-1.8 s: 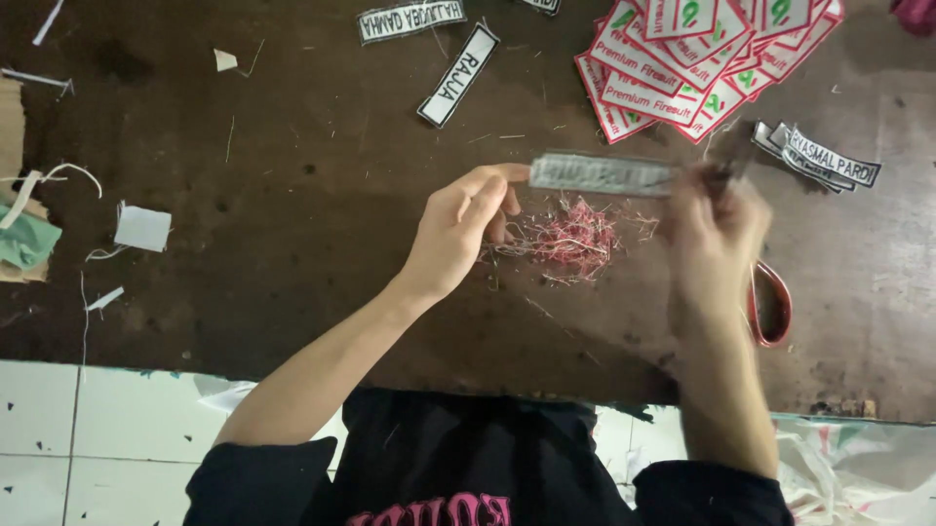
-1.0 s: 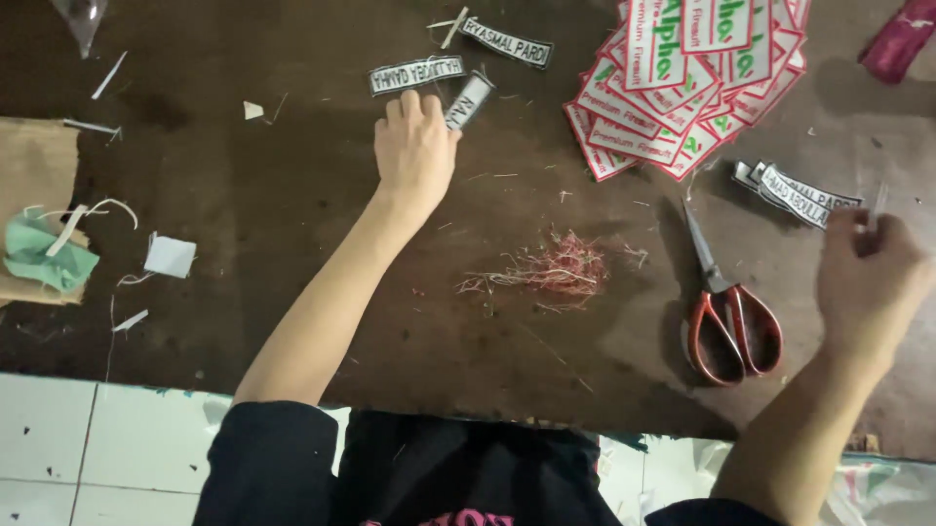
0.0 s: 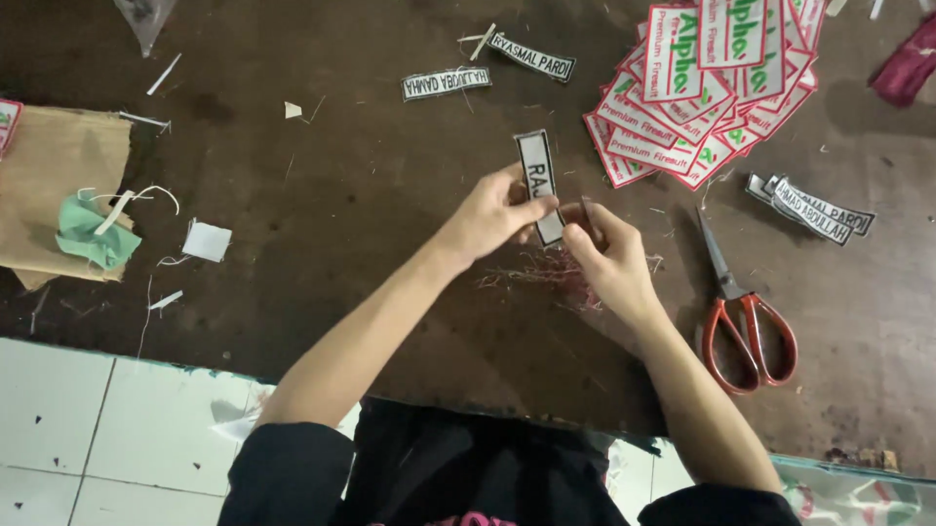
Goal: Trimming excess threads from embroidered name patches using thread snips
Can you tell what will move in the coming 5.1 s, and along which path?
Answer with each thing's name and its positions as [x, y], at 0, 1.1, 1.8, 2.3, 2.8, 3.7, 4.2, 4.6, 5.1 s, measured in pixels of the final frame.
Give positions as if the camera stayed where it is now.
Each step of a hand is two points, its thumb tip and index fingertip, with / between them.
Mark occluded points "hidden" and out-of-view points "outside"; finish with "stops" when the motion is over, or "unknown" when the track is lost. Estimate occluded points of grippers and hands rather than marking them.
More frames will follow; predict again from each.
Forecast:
white RAJJA name patch: [540, 187] [512, 247] [516, 244] [519, 230] [515, 231] [518, 232] [523, 234] [509, 229] [525, 240]
small metal thread snips: [594, 226] [585, 235] [591, 241] [583, 250] [579, 251] [583, 250] [582, 243] [584, 229] [584, 251]
left hand: [556, 205]/[551, 197] [537, 214]/[553, 221] [537, 220]/[553, 219] [541, 233]/[551, 237] [542, 234]/[553, 241] [541, 237]/[556, 244] [547, 232]/[558, 254] [523, 207]/[530, 220] [541, 213]/[547, 203]
right hand: [568, 228]/[562, 215] [558, 241]/[580, 220] [570, 250]/[584, 233] [565, 257]/[577, 259] [566, 252]/[574, 271] [567, 250]/[577, 266] [572, 242]/[574, 265] [574, 241]/[576, 245] [561, 245]/[560, 241]

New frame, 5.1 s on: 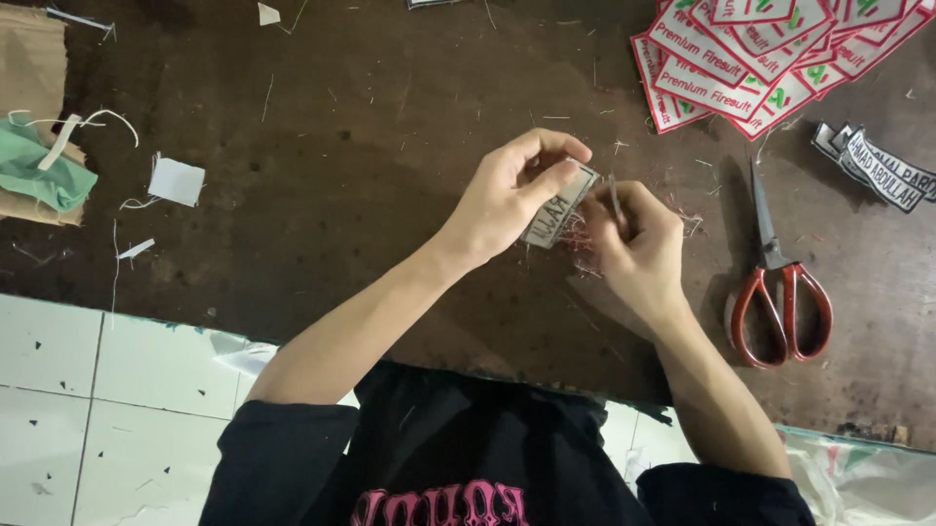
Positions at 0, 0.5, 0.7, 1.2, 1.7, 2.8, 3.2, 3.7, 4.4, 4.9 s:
white RAJJA name patch: [560, 205] [586, 195] [590, 208] [584, 221] [624, 120] [575, 189] [579, 193] [580, 191] [585, 198] [585, 202]
small metal thread snips: [619, 210] [631, 200] [621, 200] [612, 206] [678, 173] [617, 197] [614, 201] [613, 205] [614, 205] [611, 213]
left hand: [577, 167]/[584, 153] [573, 171]/[580, 161] [584, 186]/[593, 184] [595, 193]/[602, 190] [589, 188]/[601, 177] [571, 155]/[572, 150] [579, 181]/[575, 165] [577, 175]/[576, 165] [587, 183]/[579, 169] [584, 184]/[584, 176]
right hand: [593, 203]/[591, 197] [604, 202]/[612, 192] [601, 205]/[610, 208] [601, 205]/[604, 226] [675, 183]/[628, 191] [595, 207]/[607, 201] [597, 206]/[606, 209] [598, 205]/[606, 212] [600, 203]/[605, 212] [588, 220]/[604, 218]

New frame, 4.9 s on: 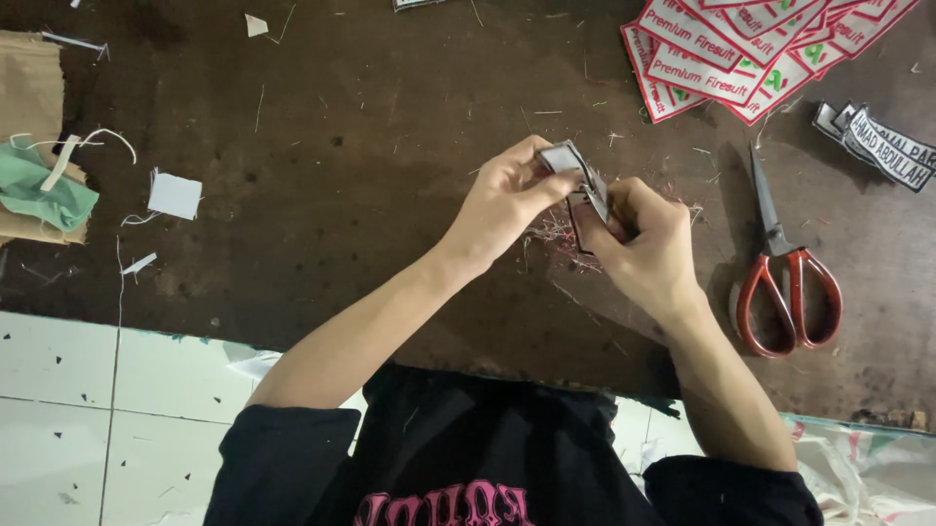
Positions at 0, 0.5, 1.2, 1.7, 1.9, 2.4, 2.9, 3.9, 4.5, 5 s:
white RAJJA name patch: [579, 197] [585, 221] [588, 226] [586, 226] [588, 241] [575, 245] [573, 239] [576, 219] [619, 193] [574, 167]
small metal thread snips: [607, 207] [609, 196] [609, 197] [624, 178] [611, 186] [653, 198] [638, 192] [656, 188] [715, 173] [664, 178]
left hand: [576, 179]/[576, 171] [582, 180]/[588, 168] [585, 183]/[593, 174] [584, 182]/[591, 177] [589, 197]/[593, 190] [588, 206]/[586, 207] [580, 200]/[579, 193] [574, 179]/[580, 172] [572, 204]/[589, 184] [583, 182]/[577, 177]
right hand: [584, 215]/[601, 213] [589, 198]/[603, 208] [590, 201]/[602, 218] [612, 192]/[609, 207] [613, 192]/[605, 217] [610, 193]/[614, 192] [592, 196]/[602, 196] [627, 183]/[609, 208] [667, 164]/[656, 199] [632, 183]/[615, 178]

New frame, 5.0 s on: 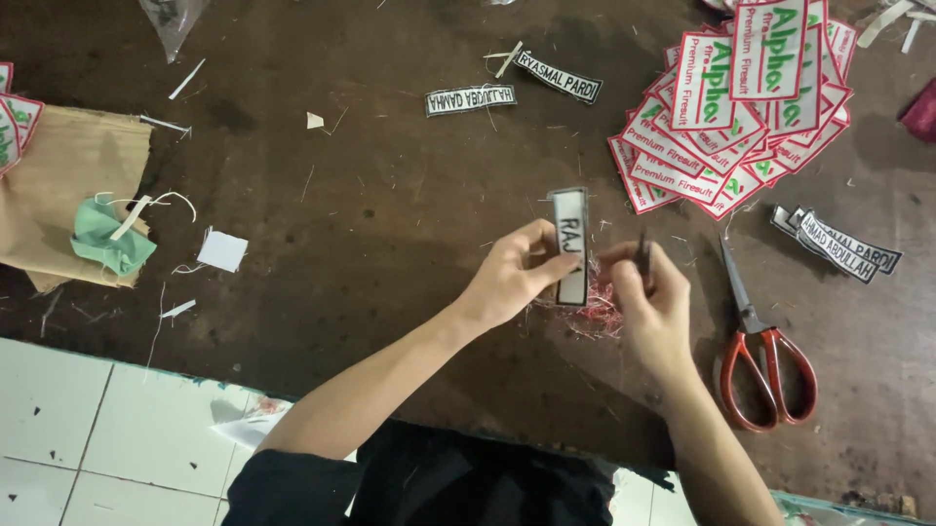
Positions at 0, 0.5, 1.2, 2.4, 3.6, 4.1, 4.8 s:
white RAJJA name patch: [570, 247] [561, 238] [556, 270] [556, 275] [565, 266] [581, 233] [584, 236]
small metal thread snips: [645, 260] [615, 273] [605, 259] [593, 268] [624, 257] [606, 261] [597, 267]
left hand: [578, 260]/[573, 256] [554, 236]/[555, 254] [553, 235]/[558, 240] [549, 236]/[561, 237] [547, 233]/[545, 224] [546, 235]/[538, 221] [552, 238]/[551, 224]
right hand: [619, 263]/[604, 258] [577, 281]/[572, 282] [581, 263]/[606, 234] [579, 281]/[602, 257] [604, 266]/[634, 254] [582, 266]/[616, 249] [582, 266]/[598, 251]

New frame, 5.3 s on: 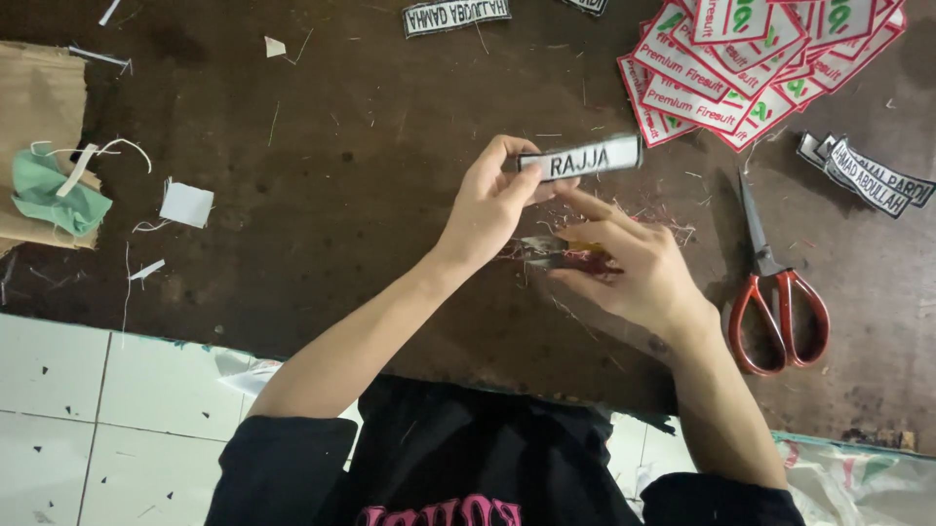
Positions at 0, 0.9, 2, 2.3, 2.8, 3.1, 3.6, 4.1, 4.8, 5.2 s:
white RAJJA name patch: [579, 159] [578, 161] [579, 167] [579, 169] [578, 171] [577, 173] [578, 165] [570, 176] [565, 166] [562, 169]
small metal thread snips: [567, 254] [614, 208] [608, 207] [608, 212] [604, 214] [604, 212] [628, 200] [620, 205] [619, 207] [605, 210]
left hand: [543, 172]/[549, 160] [547, 179]/[552, 160] [556, 185]/[557, 170] [560, 180]/[566, 182] [557, 186]/[564, 190] [560, 187]/[568, 191] [560, 185]/[575, 179] [572, 198]/[576, 172] [568, 181]/[560, 177] [557, 176]/[546, 180]
right hand: [555, 269]/[564, 236] [587, 214]/[628, 187] [581, 214]/[624, 195] [586, 216]/[616, 200] [580, 217]/[612, 200] [587, 214]/[611, 202] [605, 202]/[640, 190] [599, 209]/[636, 194] [595, 207]/[635, 195] [586, 210]/[616, 203]

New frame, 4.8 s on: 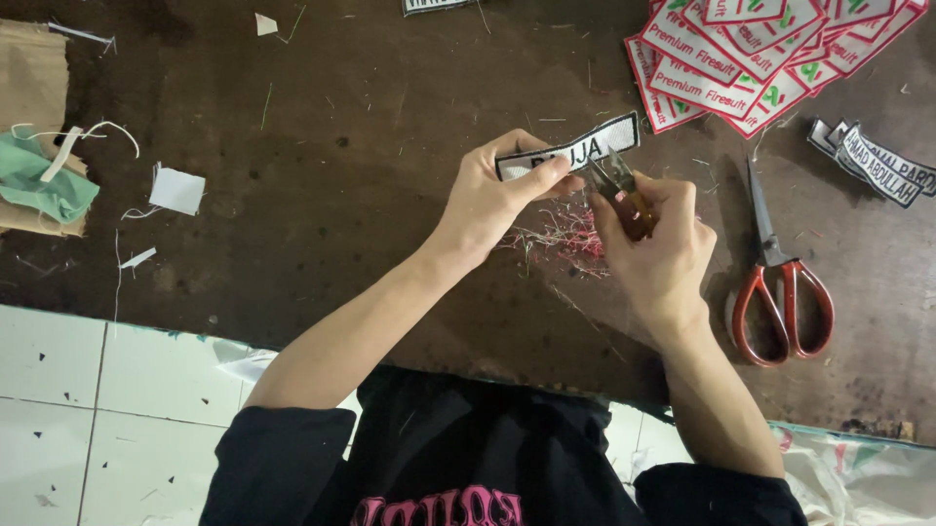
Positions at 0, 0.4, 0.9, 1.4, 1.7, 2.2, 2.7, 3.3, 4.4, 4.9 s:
white RAJJA name patch: [570, 152] [567, 156] [569, 158] [593, 202] [612, 219] [713, 174] [534, 149] [549, 170] [547, 178] [538, 159]
small metal thread snips: [624, 196] [610, 198] [612, 201] [677, 202] [706, 229] [836, 227] [641, 194] [623, 210] [619, 212] [625, 204]
left hand: [573, 168]/[565, 164] [562, 163]/[550, 167] [565, 167]/[554, 170] [598, 214]/[597, 201] [598, 210]/[609, 219] [644, 267]/[662, 208] [555, 175]/[552, 171] [594, 189]/[593, 195] [588, 203]/[592, 196] [573, 189]/[573, 188]
right hand: [600, 195]/[642, 183] [591, 198]/[622, 191] [589, 202]/[621, 188] [648, 193]/[649, 188] [666, 237]/[668, 226] [759, 219]/[765, 223] [620, 202]/[633, 194] [601, 206]/[624, 223] [597, 202]/[608, 229] [603, 212]/[616, 215]

